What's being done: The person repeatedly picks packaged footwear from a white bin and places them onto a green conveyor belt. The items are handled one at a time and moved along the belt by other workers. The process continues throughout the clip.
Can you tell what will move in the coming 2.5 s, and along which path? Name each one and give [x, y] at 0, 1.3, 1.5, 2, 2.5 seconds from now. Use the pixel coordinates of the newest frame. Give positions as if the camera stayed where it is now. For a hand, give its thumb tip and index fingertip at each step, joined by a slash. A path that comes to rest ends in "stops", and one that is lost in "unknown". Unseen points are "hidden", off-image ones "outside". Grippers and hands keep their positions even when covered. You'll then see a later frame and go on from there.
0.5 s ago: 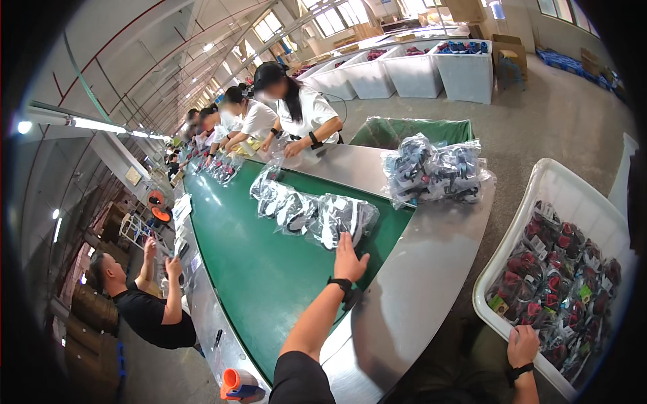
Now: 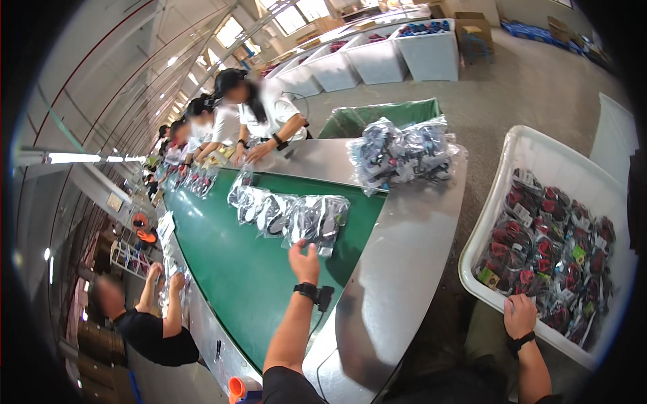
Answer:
bagged black and red shoes: [316, 223] [343, 249] [339, 257] [352, 269] [415, 346]
left hand: [314, 245]/[304, 241] [326, 259]/[312, 241] [318, 259]/[318, 250] [324, 264]/[336, 263] [387, 328]/[393, 324]
right hand: [508, 304]/[512, 301] [503, 305]/[509, 305] [504, 304]/[509, 305] [504, 304]/[509, 303] [479, 317]/[468, 318]

